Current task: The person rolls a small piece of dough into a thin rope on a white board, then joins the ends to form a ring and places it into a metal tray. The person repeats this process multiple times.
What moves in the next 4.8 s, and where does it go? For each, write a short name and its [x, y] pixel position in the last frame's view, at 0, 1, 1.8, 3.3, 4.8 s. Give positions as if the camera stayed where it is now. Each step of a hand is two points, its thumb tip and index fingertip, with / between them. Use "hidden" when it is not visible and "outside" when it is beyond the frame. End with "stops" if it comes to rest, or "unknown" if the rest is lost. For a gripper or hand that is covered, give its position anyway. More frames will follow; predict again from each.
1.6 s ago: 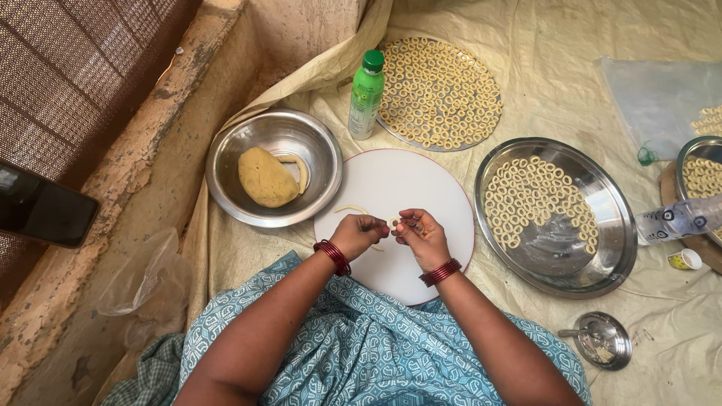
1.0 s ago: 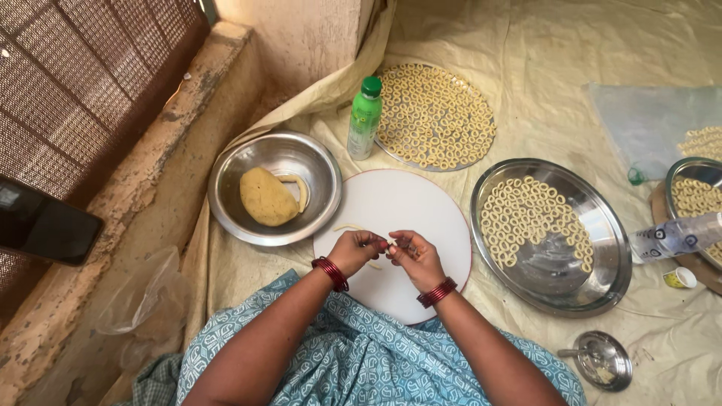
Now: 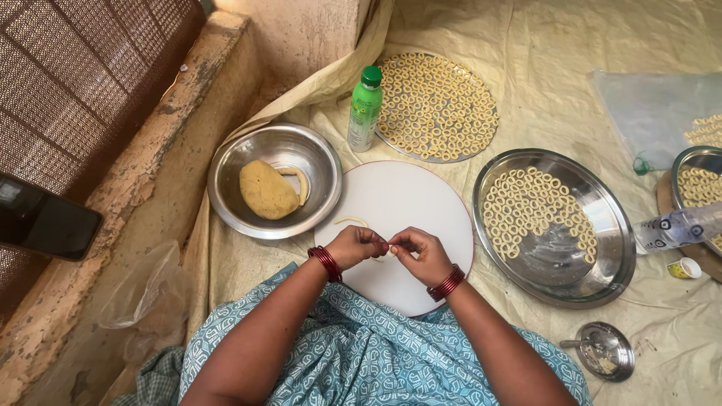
left hand: [384, 249]/[385, 250] [382, 244]/[385, 240] [385, 251]/[384, 248] [382, 242]/[385, 239] [389, 246]/[388, 230]

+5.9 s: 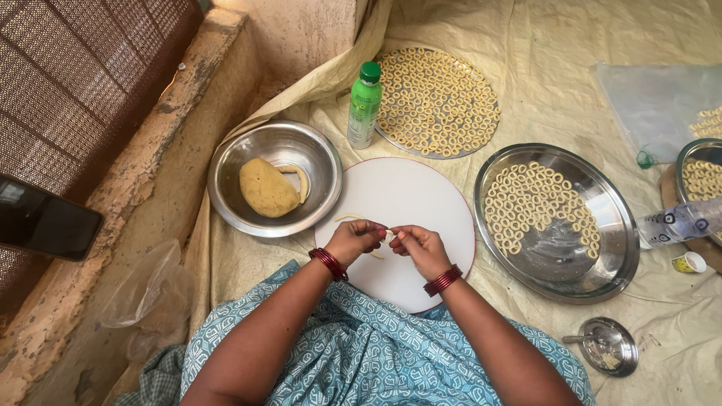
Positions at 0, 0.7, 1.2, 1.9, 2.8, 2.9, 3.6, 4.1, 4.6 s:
small dough ring: [389, 233] [480, 193] hidden hidden hidden hidden hidden hidden hidden
short dough piece: [376, 256] [376, 256] [376, 256] [376, 256] [376, 256] [376, 256] [391, 273] [397, 278] [394, 267]
long thin dough strand: [351, 215] [351, 215] [351, 215] [351, 215] [355, 220] [354, 220] [358, 234] [362, 241] [362, 241]
left hand: [383, 233]/[385, 232] [380, 237]/[382, 231] [366, 231]/[371, 228] [369, 238]/[367, 235] [369, 248]/[366, 244] [368, 243]/[363, 243] [350, 247]/[359, 244] [348, 259]/[349, 259] [356, 263]/[360, 265]
right hand: [401, 235]/[393, 234] [485, 196]/[490, 192] [546, 240]/[547, 245] [532, 210]/[529, 212] [416, 237]/[414, 233] [417, 240]/[414, 235] [401, 283]/[389, 276] [402, 279]/[398, 277] [402, 274]/[398, 271]

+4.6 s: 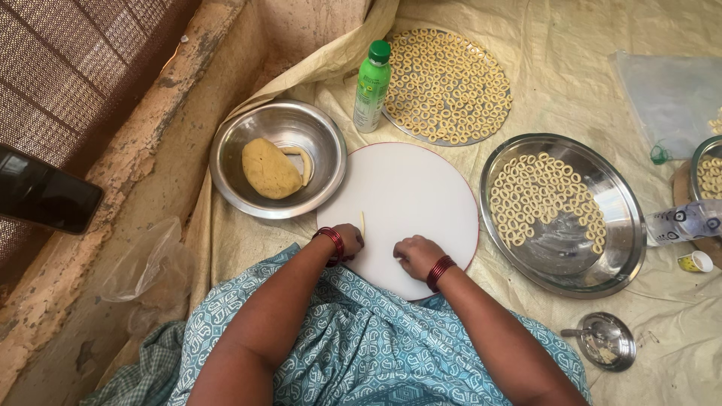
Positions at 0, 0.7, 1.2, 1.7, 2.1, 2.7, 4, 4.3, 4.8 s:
short dough piece: [395, 251] [390, 235] [386, 239] [390, 234] [354, 228] hidden hidden [302, 241] [304, 240]
left hand: [357, 246]/[360, 249] [390, 233]/[391, 233] [394, 230]/[393, 233] [390, 236]/[393, 230] [361, 195]/[403, 207] [332, 190]/[390, 184] [333, 191]/[386, 188] [333, 189]/[386, 185] [337, 192]/[388, 190]
right hand: [402, 259]/[399, 256] [399, 238]/[399, 231] [402, 236]/[397, 226] [404, 229]/[401, 228] [385, 233]/[387, 227] [352, 277]/[362, 224] [354, 284]/[370, 229] [348, 293]/[361, 240] [355, 295]/[366, 244]

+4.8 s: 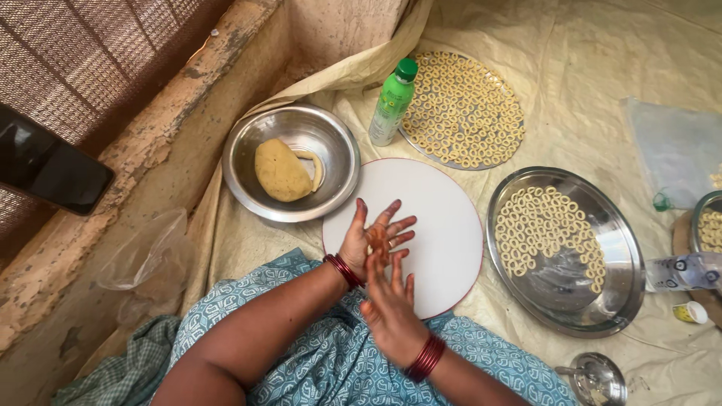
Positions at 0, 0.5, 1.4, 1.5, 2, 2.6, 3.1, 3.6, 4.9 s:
short dough piece: [370, 249] [374, 252] [380, 257] [385, 263] [386, 252] [388, 249] hidden hidden [399, 259]
left hand: [357, 198]/[404, 203] [364, 202]/[410, 210] [358, 197]/[421, 207] [366, 203]/[428, 215] [369, 209]/[414, 213] [366, 206]/[410, 212] [370, 208]/[413, 218] [377, 214]/[420, 219] [378, 220]/[416, 226]
right hand: [367, 305]/[379, 254] [371, 290]/[385, 242] [398, 260]/[410, 222] [426, 242]/[435, 208] [392, 220]/[402, 183] [390, 219]/[404, 188] [387, 223]/[400, 191] [390, 235]/[403, 204] [406, 239]/[424, 210]

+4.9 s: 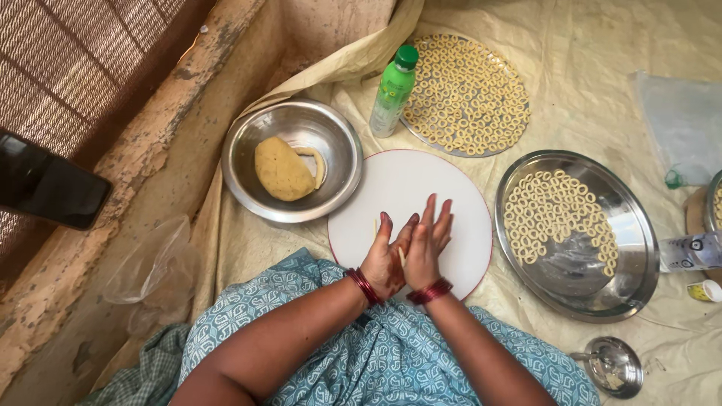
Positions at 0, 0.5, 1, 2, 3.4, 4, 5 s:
short dough piece: [402, 257] hidden hidden hidden [417, 236] [421, 220] [416, 224]
left hand: [378, 218]/[418, 222] [385, 219]/[423, 228] [382, 219]/[422, 225] [382, 216]/[427, 224] [395, 207]/[431, 236] [401, 217]/[404, 215] [414, 234]/[420, 216]
right hand: [408, 237]/[425, 205] [405, 243]/[411, 206] [403, 245]/[408, 206] [402, 242]/[411, 207] [431, 225]/[427, 222] [438, 223]/[438, 213] [426, 229]/[420, 222]

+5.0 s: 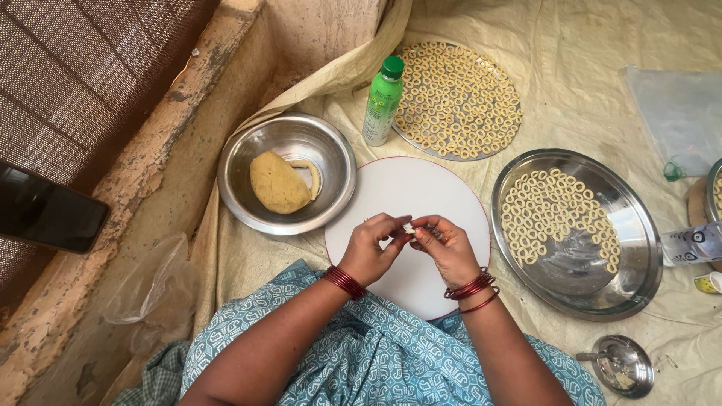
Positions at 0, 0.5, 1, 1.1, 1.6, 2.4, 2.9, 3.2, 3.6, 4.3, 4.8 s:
left hand: [406, 237]/[411, 219] [402, 240]/[402, 233] [401, 242]/[404, 239] [401, 241]/[404, 239] [395, 231]/[400, 227] [399, 236]/[403, 236] [401, 237]/[402, 231] [399, 231]/[404, 229] [396, 230]/[404, 231] [392, 222]/[402, 228] [399, 235]/[404, 227]
right hand: [419, 232]/[414, 225] [412, 242]/[402, 217] [414, 241]/[409, 234] stops

